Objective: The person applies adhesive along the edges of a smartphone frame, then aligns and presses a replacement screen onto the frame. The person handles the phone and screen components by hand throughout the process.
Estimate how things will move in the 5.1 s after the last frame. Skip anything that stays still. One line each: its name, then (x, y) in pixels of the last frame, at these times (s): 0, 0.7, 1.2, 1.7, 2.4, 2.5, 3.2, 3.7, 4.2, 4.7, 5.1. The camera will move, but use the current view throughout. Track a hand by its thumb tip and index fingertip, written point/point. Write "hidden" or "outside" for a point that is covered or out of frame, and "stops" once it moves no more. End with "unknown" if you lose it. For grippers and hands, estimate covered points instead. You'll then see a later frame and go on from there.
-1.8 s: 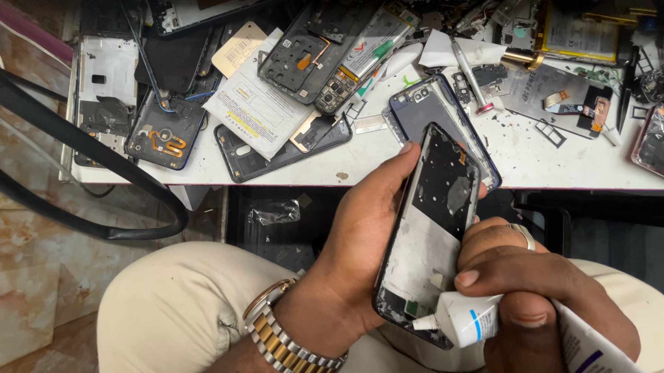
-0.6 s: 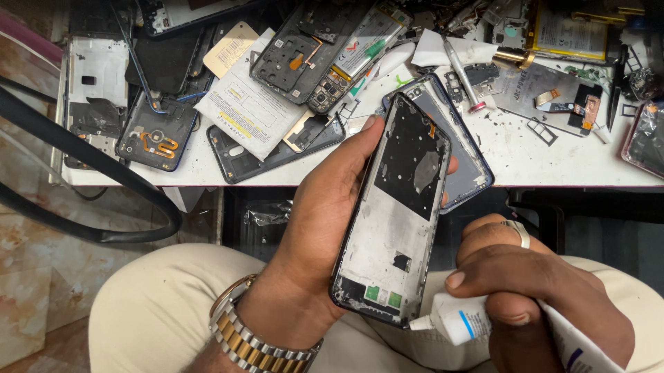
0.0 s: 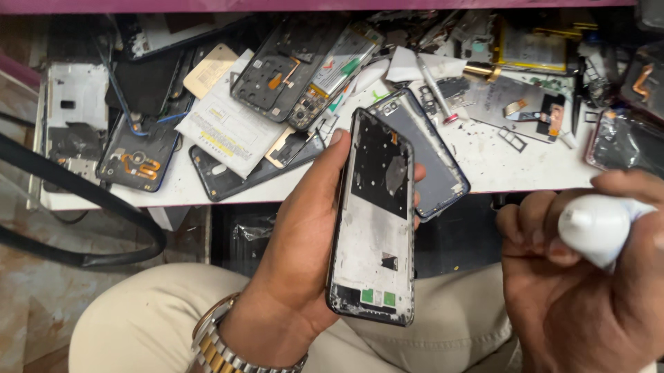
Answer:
black and silver phone frame: (373, 216) (532, 217) (513, 238) (509, 241) (506, 243) (507, 243) (541, 245) (455, 210) (468, 209) (520, 237) (538, 234)
white adhesive tube: (612, 230) outside outside outside outside outside outside outside outside outside outside
left hand: (338, 138)/(408, 163) (530, 264)/(551, 210) (482, 262)/(480, 227) (496, 257)/(499, 244) (494, 252)/(492, 245) (498, 250)/(494, 244) (530, 272)/(504, 233) (422, 211)/(447, 197) (430, 234)/(421, 210) (540, 307)/(469, 190) (554, 308)/(480, 186)
right hand: outside/(584, 225) outside outside outside outside outside outside outside outside outside outside

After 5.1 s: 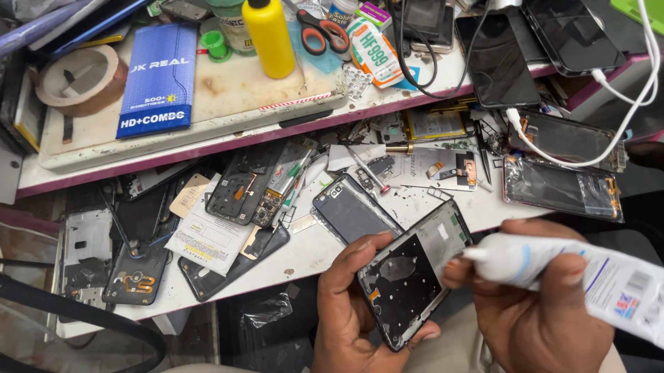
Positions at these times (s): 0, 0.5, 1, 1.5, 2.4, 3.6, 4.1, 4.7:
black and silver phone frame: (414, 275) (419, 269) (417, 273) (419, 274) (425, 276) (430, 279) (429, 278) (418, 270)
white adhesive tube: (571, 277) (530, 328) (517, 330) (513, 330) (514, 329) (511, 321) (511, 317) (493, 307)
left hand: (439, 331)/(368, 247) (444, 323)/(376, 260) (438, 321)/(381, 263) (435, 322)/(383, 266) (442, 327)/(391, 267) (452, 334)/(396, 268) (450, 333)/(397, 266) (423, 321)/(383, 272)
right hand: (582, 272)/(520, 235) (502, 321)/(448, 288) (482, 301)/(448, 283) (482, 298)/(444, 284) (484, 292)/(453, 278) (482, 288)/(453, 272) (483, 284)/(453, 269) (477, 275)/(450, 266)

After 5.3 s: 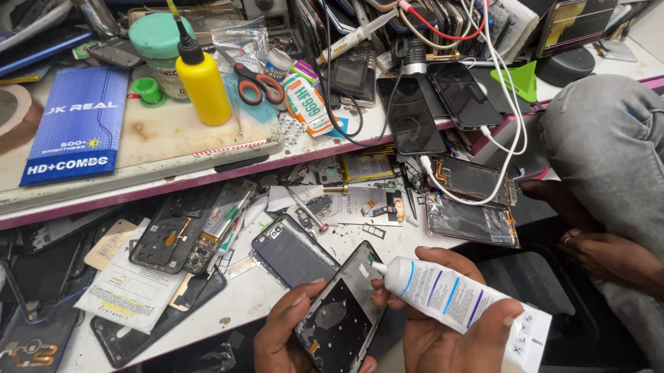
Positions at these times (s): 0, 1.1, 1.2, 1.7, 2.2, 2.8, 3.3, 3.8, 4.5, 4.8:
black and silver phone frame: (344, 313) (351, 314) (353, 314) (369, 318) (372, 319) (370, 319) (371, 317) (370, 316) (365, 318) (363, 318)
white adhesive tube: (462, 303) (470, 308) (463, 306) (460, 294) (458, 290) (453, 290) (450, 293) (446, 295) (441, 298) (439, 299)
left hand: (371, 353)/(305, 298) (381, 363)/(312, 311) (381, 361)/(315, 313) (348, 356)/(340, 323) (343, 357)/(343, 325) (361, 363)/(345, 336) (341, 359)/(341, 327) (378, 369)/(345, 337) (362, 366)/(338, 326) (370, 364)/(342, 329)
right hand: (525, 308)/(427, 255) (444, 265)/(425, 256) (439, 261)/(416, 254) (439, 253)/(422, 248) (439, 252)/(421, 247) (437, 253)/(417, 249) (436, 254)/(417, 250) (432, 256)/(413, 251) (426, 258)/(411, 251) (425, 257)/(411, 252)

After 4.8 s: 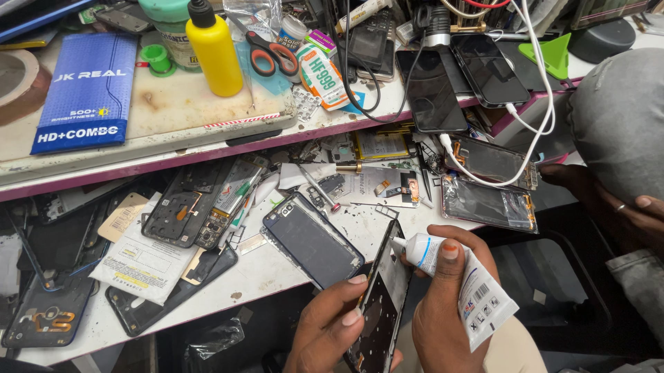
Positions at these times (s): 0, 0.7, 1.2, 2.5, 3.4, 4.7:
black and silver phone frame: (381, 299) (362, 296) (348, 288) (347, 283) (366, 295) (368, 298)
white adhesive tube: (461, 283) (505, 290) (511, 273) (515, 253) (488, 304) (483, 287)
left hand: (385, 346)/(360, 310) (388, 342)/(319, 276) (374, 331)/(289, 263) (361, 331)/(302, 268) (396, 341)/(333, 291) (395, 344)/(335, 291)
right hand: (449, 239)/(431, 234) (474, 241)/(463, 226) (574, 273)/(483, 223) (524, 228)/(490, 207) (480, 266)/(434, 256) (467, 244)/(435, 240)

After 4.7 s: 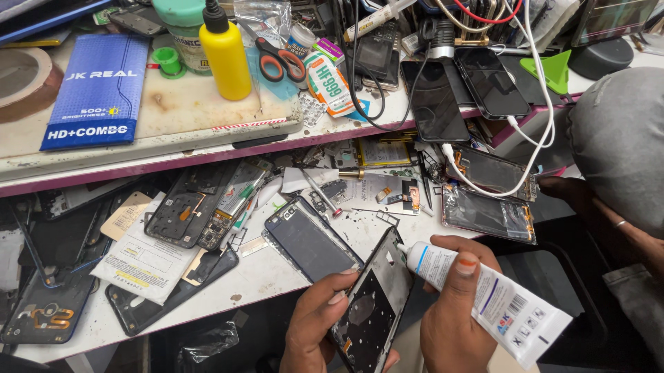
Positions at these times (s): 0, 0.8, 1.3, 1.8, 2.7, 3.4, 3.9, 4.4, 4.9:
white adhesive tube: (486, 294) (486, 287) (485, 289) (484, 288) (482, 292) (481, 293) (476, 296) (472, 298) (468, 301)
right hand: (471, 252)/(438, 247) (475, 250)/(435, 248) (471, 248)/(434, 246) (471, 246)/(431, 244) (467, 249)/(431, 248) (467, 250)/(430, 249) (462, 254)/(428, 252) (460, 255)/(429, 254) (456, 259)/(425, 255)

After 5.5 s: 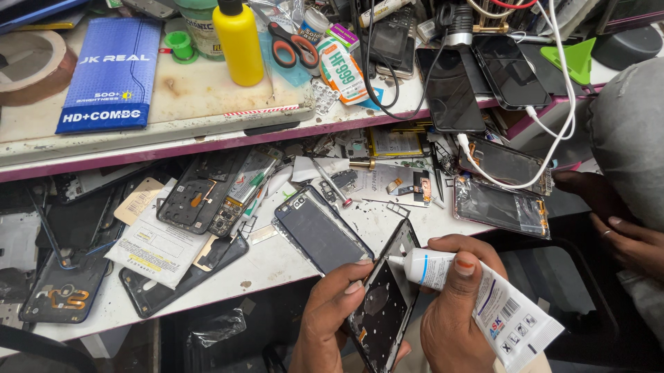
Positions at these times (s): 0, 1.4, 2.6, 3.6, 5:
white adhesive tube: (481, 297) (479, 311) (471, 317) (464, 325) (471, 306)
left hand: (408, 340)/(355, 284) (407, 339)/(358, 283) (407, 338)/(358, 280) (405, 337)/(356, 275) (405, 332)/(352, 261)
right hand: (466, 258)/(439, 252) (464, 269)/(434, 259) (462, 280)/(432, 265) (457, 291)/(427, 274) (453, 262)/(437, 249)

